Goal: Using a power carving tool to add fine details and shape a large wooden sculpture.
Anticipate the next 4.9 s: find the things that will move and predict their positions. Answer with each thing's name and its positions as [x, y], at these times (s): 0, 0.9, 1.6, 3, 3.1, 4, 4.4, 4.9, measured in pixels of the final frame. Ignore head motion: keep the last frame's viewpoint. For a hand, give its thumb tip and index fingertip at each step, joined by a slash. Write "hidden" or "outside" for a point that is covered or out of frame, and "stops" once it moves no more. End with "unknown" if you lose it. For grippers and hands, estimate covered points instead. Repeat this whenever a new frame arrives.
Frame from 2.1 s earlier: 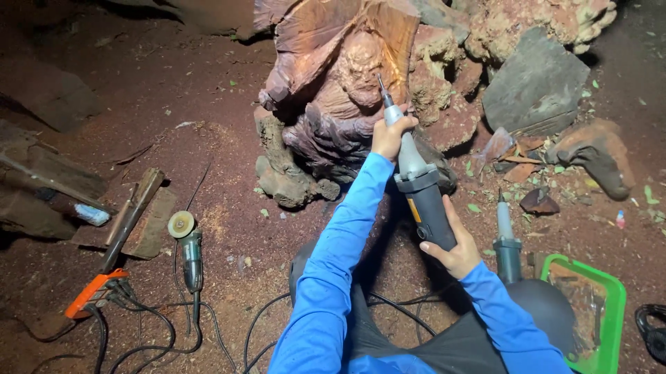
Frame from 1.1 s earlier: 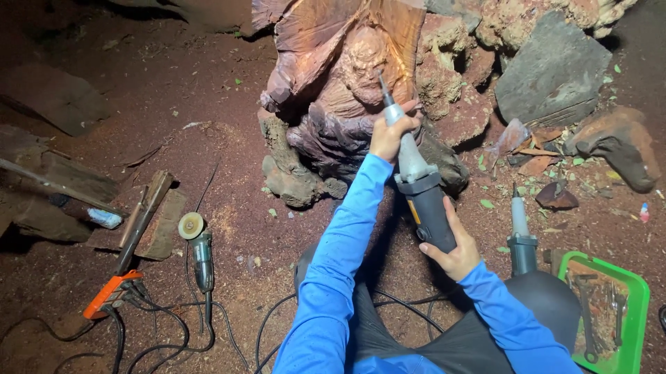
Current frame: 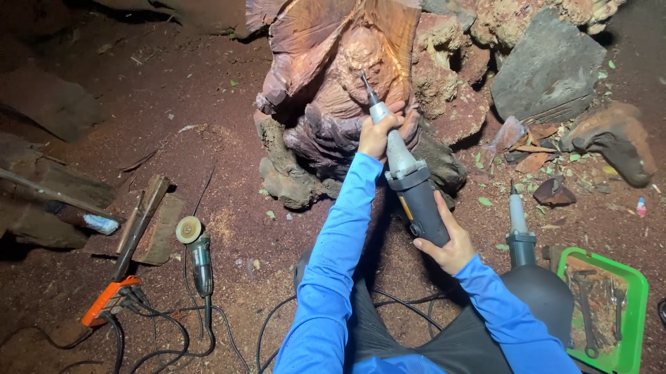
large black and silver die grinder with orange label: [408, 178] [409, 178] [403, 182] [437, 235] [436, 232] [425, 199] [419, 196] [418, 195]
left hand: [408, 116]/[405, 103] [407, 115]/[402, 103] [393, 124]/[393, 110] [425, 175]/[427, 175] [421, 173]/[424, 174] [390, 156]/[396, 149] [385, 155]/[388, 161] [384, 155]/[385, 160]
right hand: [407, 241]/[432, 190] [408, 244]/[434, 193] [414, 245]/[433, 192] [466, 320]/[466, 256] [473, 317]/[470, 253] [467, 260]/[461, 214] stops

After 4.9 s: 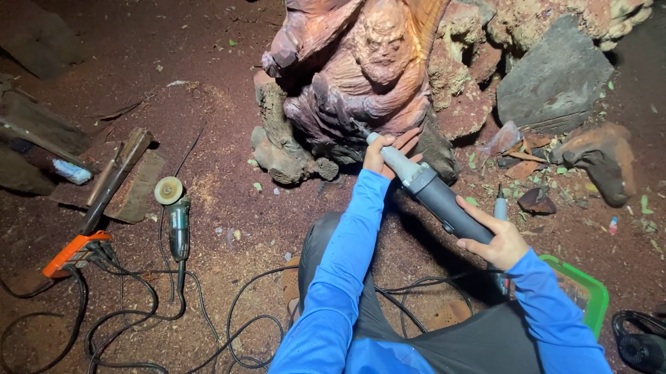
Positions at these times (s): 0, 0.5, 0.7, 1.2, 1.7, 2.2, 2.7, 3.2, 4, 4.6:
large black and silver die grinder with orange label: [420, 181] [424, 183] [424, 185] [428, 185] [425, 187] [431, 188] [432, 189] [433, 189] [432, 190] [438, 193]
left hand: [392, 137]/[392, 143] [395, 138]/[395, 147] [398, 141]/[397, 149] [402, 139]/[401, 147] [399, 140]/[400, 148] [406, 144]/[421, 132] [406, 144]/[418, 135] [409, 143]/[421, 130] [407, 142]/[410, 147] [414, 148]/[426, 132]
right hand: [455, 246]/[456, 203] [453, 249]/[457, 204] [457, 250]/[459, 207] [460, 252]/[462, 209] [460, 255]/[463, 212] [461, 260]/[466, 215] [461, 261]/[466, 217] [465, 261]/[470, 218] [462, 261]/[467, 219] [466, 266]/[473, 223]

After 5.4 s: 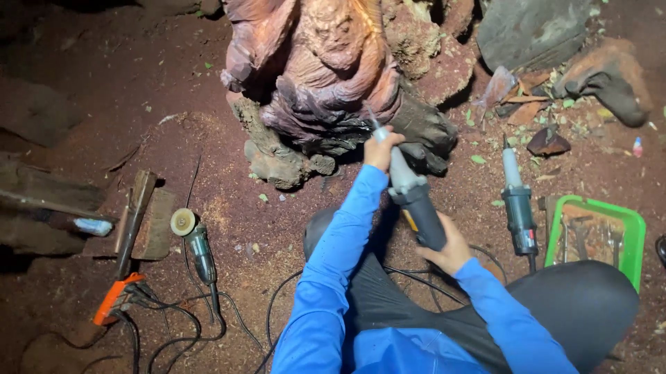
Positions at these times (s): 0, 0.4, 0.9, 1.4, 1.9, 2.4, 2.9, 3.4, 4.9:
large black and silver die grinder with orange label: [409, 190] [397, 192] [381, 200] [401, 204] [413, 176] [413, 174] [412, 172] [412, 173] [423, 174]
left hand: [401, 137]/[392, 126] [403, 139]/[397, 135] [367, 145]/[369, 141] [396, 148]/[393, 145] [384, 126]/[392, 124] [383, 128]/[389, 131] [381, 127]/[385, 134] [381, 127]/[384, 135] [398, 123]/[401, 113]
right hand: [414, 251]/[429, 210] [391, 251]/[400, 223] outside [420, 271]/[435, 221] [451, 241]/[451, 198] [450, 234]/[450, 193] [446, 237]/[448, 194] [445, 241]/[447, 198] [458, 240]/[461, 197]

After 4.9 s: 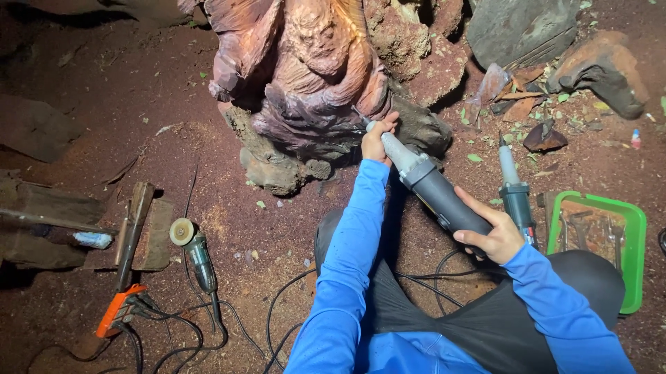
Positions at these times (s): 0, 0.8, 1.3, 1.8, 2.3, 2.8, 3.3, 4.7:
large black and silver die grinder with orange label: [417, 172] [416, 164] [416, 164] [423, 164] [424, 162] [425, 164] [417, 180] [401, 177]
left hand: [389, 122]/[392, 112] [375, 123]/[383, 115] [375, 122]/[381, 120] [382, 124]/[390, 113] [384, 120]/[392, 110] [388, 119]/[395, 111] [403, 118]/[401, 106] [390, 124]/[394, 105]
right hand: [456, 237]/[456, 193] [471, 222]/[460, 177] [467, 223]/[458, 177] [474, 226]/[465, 179] [476, 225]/[467, 177] [476, 227]/[468, 177] [432, 251]/[445, 199] [410, 251]/[425, 198]

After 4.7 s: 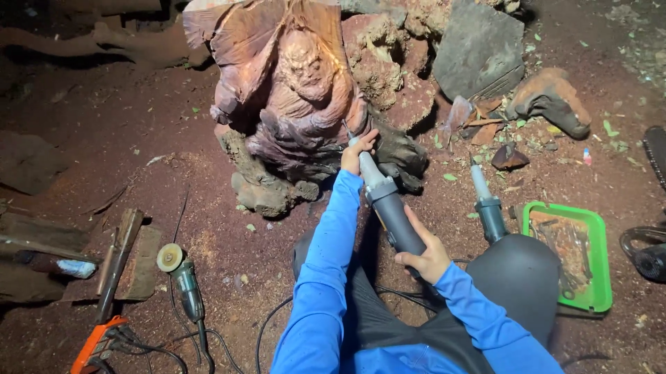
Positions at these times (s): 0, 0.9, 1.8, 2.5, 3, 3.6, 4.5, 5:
left hand: [369, 146]/[371, 130] [370, 145]/[373, 131] [363, 150]/[370, 131] [361, 152]/[371, 134] [366, 143]/[371, 131] [373, 138]/[373, 138] stops

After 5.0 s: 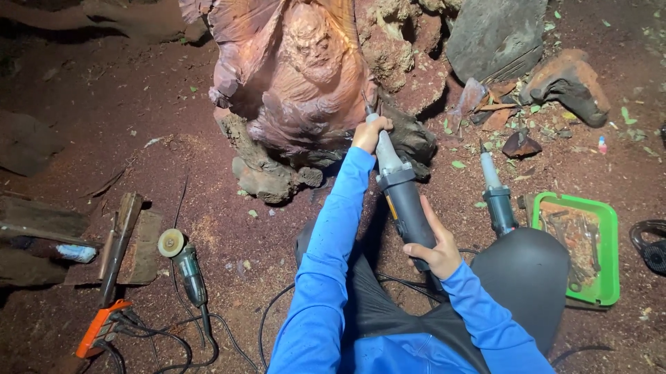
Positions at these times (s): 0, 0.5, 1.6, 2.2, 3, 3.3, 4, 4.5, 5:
large black and silver die grinder with orange label: [396, 178] [396, 182] [397, 177] [404, 208] [396, 203] [391, 188] stops
left hand: [388, 121]/[388, 122] [386, 128]/[388, 119] [394, 132]/[394, 127] [401, 148]/[404, 145] [397, 143]/[395, 142] [386, 121]/[384, 127] [392, 126]/[391, 126] [385, 134]/[384, 126] [385, 133]/[386, 124]
right hand: [403, 248]/[421, 195] [403, 251]/[418, 197] [405, 247]/[422, 194] [436, 273]/[435, 239] [411, 273]/[429, 223] [396, 254]/[416, 205] [397, 251]/[417, 202] [401, 254]/[417, 203] [405, 252]/[418, 202]

